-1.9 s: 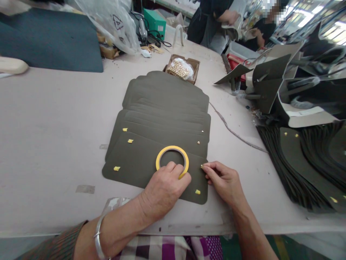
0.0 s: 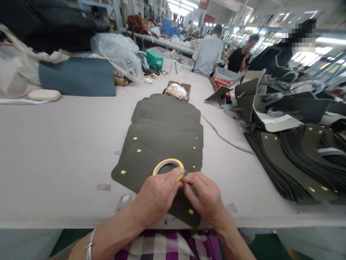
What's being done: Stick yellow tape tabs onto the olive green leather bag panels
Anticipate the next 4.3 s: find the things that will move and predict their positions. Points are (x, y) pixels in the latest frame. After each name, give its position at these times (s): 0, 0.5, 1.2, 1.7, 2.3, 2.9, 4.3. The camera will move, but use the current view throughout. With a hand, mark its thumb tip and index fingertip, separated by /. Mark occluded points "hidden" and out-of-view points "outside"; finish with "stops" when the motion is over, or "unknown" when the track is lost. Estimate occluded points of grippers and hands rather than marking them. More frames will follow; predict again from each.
yellow tape roll: (168, 172) (174, 170) (167, 164) (167, 164) (167, 162) (167, 169) (171, 157)
olive green leather panel: (157, 159) (157, 159) (157, 159) (157, 159) (158, 164) (155, 169) (155, 169)
left hand: (179, 184)/(185, 174) (186, 184)/(186, 188) (178, 180)/(177, 180) (178, 179)/(177, 180) (176, 176)/(179, 176) (179, 180)/(184, 164) (182, 170)/(180, 172)
right hand: (186, 183)/(181, 185) (191, 174)/(192, 178) (194, 168)/(192, 170) (199, 174)/(194, 171) (193, 168)/(192, 170) (187, 180)/(180, 178) (193, 154)/(192, 152)

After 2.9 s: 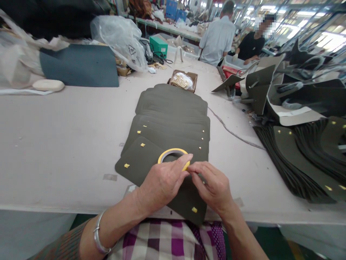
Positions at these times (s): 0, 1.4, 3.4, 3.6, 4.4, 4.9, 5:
yellow tape roll: (174, 161) (176, 150) (181, 152) (183, 152) (182, 156) stops
left hand: (186, 173)/(191, 157) (188, 163)/(186, 165) unknown
right hand: (194, 173)/(187, 171) (199, 148)/(199, 145) (197, 165)/(193, 163) (201, 162)/(199, 164) (204, 159)/(201, 161) (208, 160)/(205, 160) (208, 162)/(203, 160)

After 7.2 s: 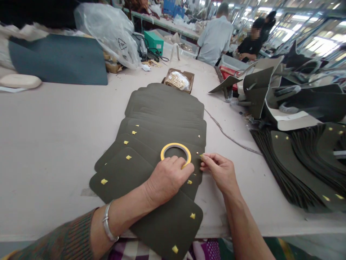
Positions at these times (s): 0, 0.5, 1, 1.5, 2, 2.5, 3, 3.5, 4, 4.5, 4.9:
left hand: (188, 171)/(187, 174) (186, 172)/(184, 175) (186, 172)/(184, 174) (183, 169)/(183, 170) (186, 170)/(193, 154) (186, 173)/(187, 173) (189, 171)/(189, 175) (187, 174)/(186, 177) (187, 174)/(186, 176) stops
right hand: (201, 157)/(201, 158) (197, 154)/(195, 155) (198, 158)/(195, 157) (196, 158)/(195, 159) (197, 171)/(192, 165) (195, 174)/(190, 175) (201, 159)/(200, 161) (198, 156)/(197, 157) (199, 161)/(196, 159) (199, 156)/(197, 160) (200, 157)/(196, 156)

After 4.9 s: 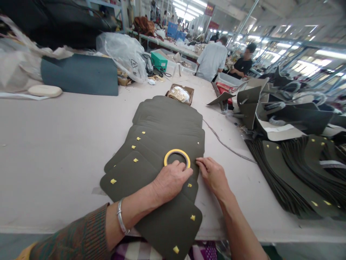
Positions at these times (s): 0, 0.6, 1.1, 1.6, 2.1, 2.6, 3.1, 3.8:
left hand: (185, 175)/(186, 176) (184, 170)/(192, 156) (187, 173)/(192, 166) (190, 169)/(189, 171) (188, 170)/(186, 172) unknown
right hand: (200, 162)/(196, 161) (198, 170)/(192, 170) (193, 174)/(188, 174) (196, 169)/(194, 172) (199, 156)/(199, 159) (200, 158)/(201, 155) (197, 157)/(195, 157) (195, 167)/(190, 162)

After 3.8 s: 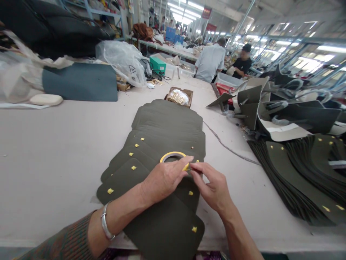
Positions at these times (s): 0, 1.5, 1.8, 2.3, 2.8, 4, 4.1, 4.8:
yellow tape roll: (174, 162) (171, 144) (164, 152) (164, 152) (164, 152) (163, 149) (162, 149) (172, 157)
olive green leather panel: (159, 176) (159, 176) (152, 185) stops
olive green leather panel: (168, 148) (166, 148) (162, 153) stops
left hand: (186, 173)/(193, 158) (178, 155)/(180, 156) (173, 165)/(175, 166) (173, 164)/(175, 164) (172, 164)/(175, 164) (171, 159)/(175, 158) (170, 159)/(175, 158) (180, 167)/(190, 152)
right hand: (195, 172)/(190, 168) (197, 146)/(195, 148) (198, 149)/(198, 152) (192, 167)/(193, 172) (196, 167)/(196, 165) (196, 164)/(194, 166) (195, 165)/(194, 168) (196, 167)/(192, 165)

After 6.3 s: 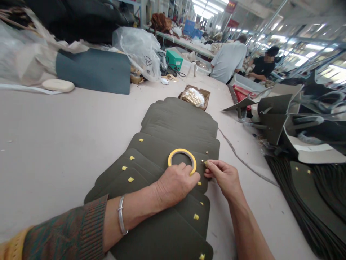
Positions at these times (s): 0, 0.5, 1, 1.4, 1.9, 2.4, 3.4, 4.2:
yellow tape roll: (182, 163) (182, 164) (179, 164) (176, 159) (187, 165) (188, 168) (183, 161) (182, 161)
olive green leather panel: (171, 161) (171, 161) (171, 161) (168, 167) (169, 173) stops
left hand: (194, 179)/(192, 182) (194, 181)/(192, 183) (190, 178)/(190, 181) (187, 172)/(189, 173) (199, 180)/(209, 165) (200, 182)/(200, 185) (192, 177)/(193, 177) (191, 177)/(192, 177)
right hand: (207, 162)/(206, 164) (203, 161)/(202, 161) (202, 163)/(200, 164) (202, 173)/(200, 177) (207, 183)/(203, 177) (209, 186)/(204, 186) (207, 185)/(204, 189) (206, 186)/(202, 186)

